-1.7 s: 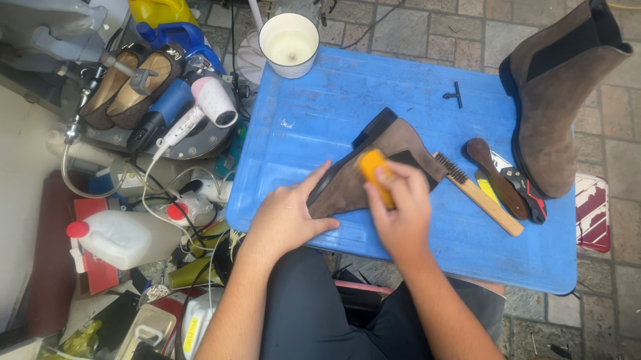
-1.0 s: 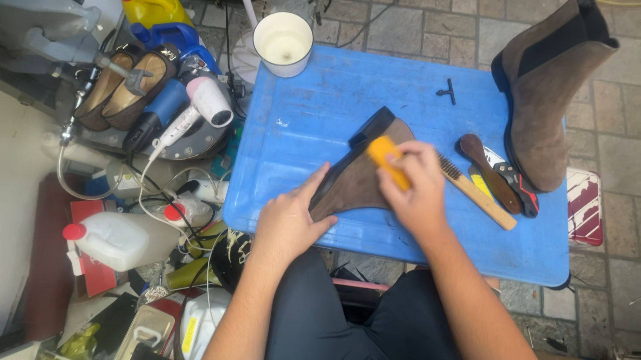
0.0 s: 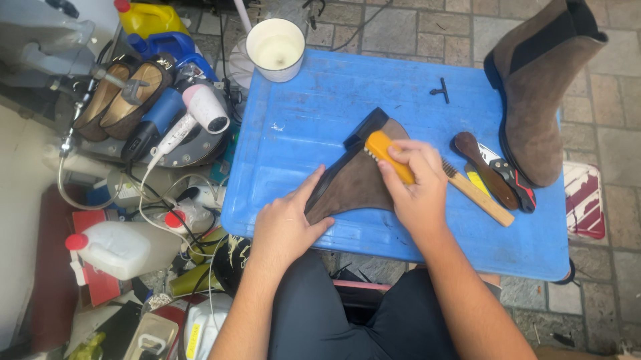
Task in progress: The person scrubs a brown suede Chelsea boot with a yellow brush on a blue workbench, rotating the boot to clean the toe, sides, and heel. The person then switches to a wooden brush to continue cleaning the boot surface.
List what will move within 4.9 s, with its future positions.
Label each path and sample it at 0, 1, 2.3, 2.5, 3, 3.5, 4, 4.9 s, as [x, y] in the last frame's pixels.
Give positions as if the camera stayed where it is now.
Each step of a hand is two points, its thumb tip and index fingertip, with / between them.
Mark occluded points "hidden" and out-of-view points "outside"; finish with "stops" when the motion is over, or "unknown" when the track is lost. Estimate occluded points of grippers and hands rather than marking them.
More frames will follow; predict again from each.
brown suede Chelsea boot: [361, 177] [366, 202] [369, 159] [365, 170] [374, 158] [371, 161] [326, 241] [325, 246]
yellow scrub brush: [390, 157] [434, 170] [448, 245] [473, 226] [497, 183] [492, 190] [385, 310] [364, 202]
left hand: [332, 227]/[321, 166] [362, 200]/[350, 169] [346, 182]/[340, 173] [367, 202]/[352, 200] [328, 205]/[297, 190] [319, 174]/[286, 144] [330, 171]/[341, 171] [320, 188]/[340, 164]
right hand: [379, 173]/[389, 165] [412, 183]/[421, 162] [426, 236]/[438, 230] [433, 233]/[457, 219] [456, 184]/[478, 180] [452, 189]/[474, 187] [370, 343]/[373, 304] [364, 213]/[358, 184]

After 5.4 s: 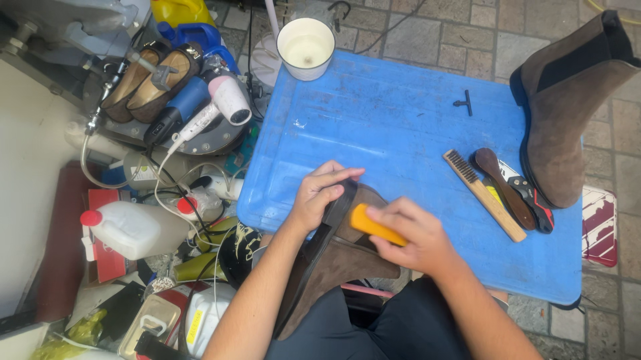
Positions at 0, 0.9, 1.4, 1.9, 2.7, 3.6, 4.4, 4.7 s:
yellow scrub brush: [377, 225] [370, 224] [390, 190] [377, 215] [379, 220] [392, 217] [414, 181] [439, 208]
left hand: [341, 188]/[359, 170] [340, 187]/[354, 168] [339, 189]/[354, 172] [337, 185]/[349, 172] [339, 186]/[349, 176] [338, 183]/[349, 173] [339, 185]/[349, 175] [333, 192]/[348, 179]
right hand: [376, 230]/[371, 203] [369, 229]/[361, 206] [383, 204]/[386, 179] [374, 222]/[373, 202] [372, 227]/[371, 207] [385, 217]/[388, 198] [405, 190]/[415, 171] [419, 210]/[422, 201]

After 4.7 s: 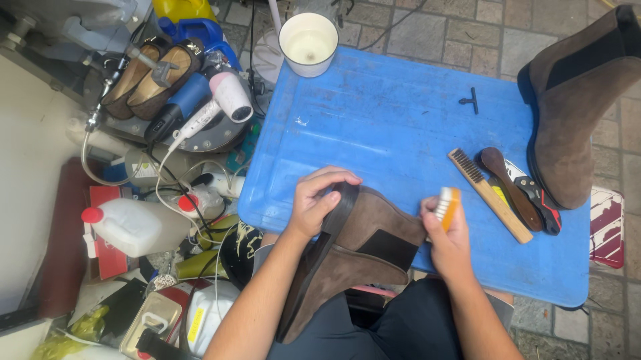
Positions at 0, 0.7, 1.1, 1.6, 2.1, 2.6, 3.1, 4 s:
brown suede Chelsea boot: [349, 258] [354, 275] [348, 253] [344, 250] [351, 246] [348, 250] [356, 244] [350, 247]
yellow scrub brush: [447, 211] [473, 247] [428, 223] [412, 216] [400, 228] [379, 227] [405, 191] [392, 202]
left hand: [338, 195]/[354, 180] [362, 239]/[379, 208] [357, 195]/[363, 183] [350, 202]/[358, 181] [360, 186]/[375, 167] [355, 180]/[375, 168] [355, 180]/[375, 168] [355, 194]/[367, 171]
right hand: [426, 212]/[429, 203] [443, 260]/[452, 239] [403, 230]/[415, 212] [393, 221]/[415, 209] [388, 244]/[398, 209] [374, 238]/[372, 201] [390, 206]/[392, 176] [382, 215]/[381, 181]

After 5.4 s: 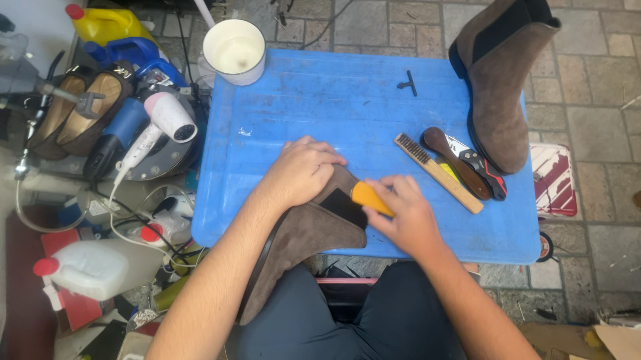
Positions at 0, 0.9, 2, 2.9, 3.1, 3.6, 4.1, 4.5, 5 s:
yellow scrub brush: [373, 199] [383, 199] [366, 181] [371, 181] [372, 191] [402, 174] [396, 186] [353, 196] [350, 184]
left hand: [326, 170]/[340, 166] [325, 167]/[339, 166] [327, 166]/[340, 164] [326, 166]/[339, 163] [328, 164]/[341, 162] [326, 165]/[339, 163] [324, 164]/[337, 161] [297, 148]/[310, 137] [298, 146]/[309, 140]
right hand: [371, 209]/[371, 182] [377, 209]/[382, 182] [364, 193]/[361, 168] [365, 197]/[363, 170] [366, 201]/[363, 172] [393, 185]/[402, 161] [389, 198]/[394, 175] [345, 210]/[347, 179] [341, 195]/[345, 167]

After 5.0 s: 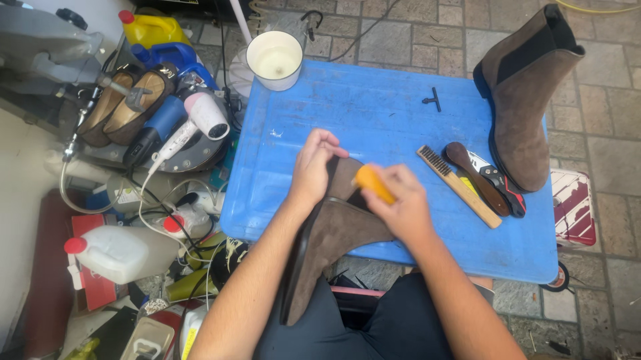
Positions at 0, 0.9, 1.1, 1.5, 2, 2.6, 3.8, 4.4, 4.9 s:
brown suede Chelsea boot: [334, 222] [354, 213] [371, 221] [383, 216] [386, 216] [384, 220] [379, 214] stops
yellow scrub brush: [376, 185] [402, 225] [396, 244] [368, 236] [373, 231] [424, 203] [413, 214] [384, 233] [418, 197]
left hand: [328, 146]/[339, 142] [325, 272]/[312, 217] [339, 266]/[331, 214] [350, 260]/[334, 211] [351, 259]/[335, 210] [353, 260]/[338, 211] [363, 263]/[336, 209] [363, 266]/[341, 205] [364, 264]/[341, 206]
right hand: [366, 195]/[372, 169] [393, 235]/[405, 205] [386, 252]/[401, 216] [360, 245]/[368, 216] [366, 240]/[373, 212] [410, 209]/[425, 186] [399, 224]/[418, 198] [379, 246]/[390, 210] [408, 211]/[415, 189]

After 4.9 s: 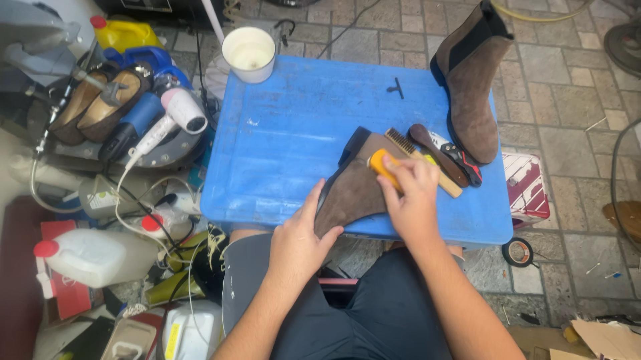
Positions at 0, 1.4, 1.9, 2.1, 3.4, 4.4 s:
yellow scrub brush: [387, 169] [379, 167] [387, 160] [378, 174] [375, 173] [370, 168]
right hand: [379, 183]/[384, 162] [369, 178]/[372, 159] [377, 179]/[378, 162] [374, 186]/[371, 169] [372, 182]/[370, 163] [365, 180]/[366, 162]

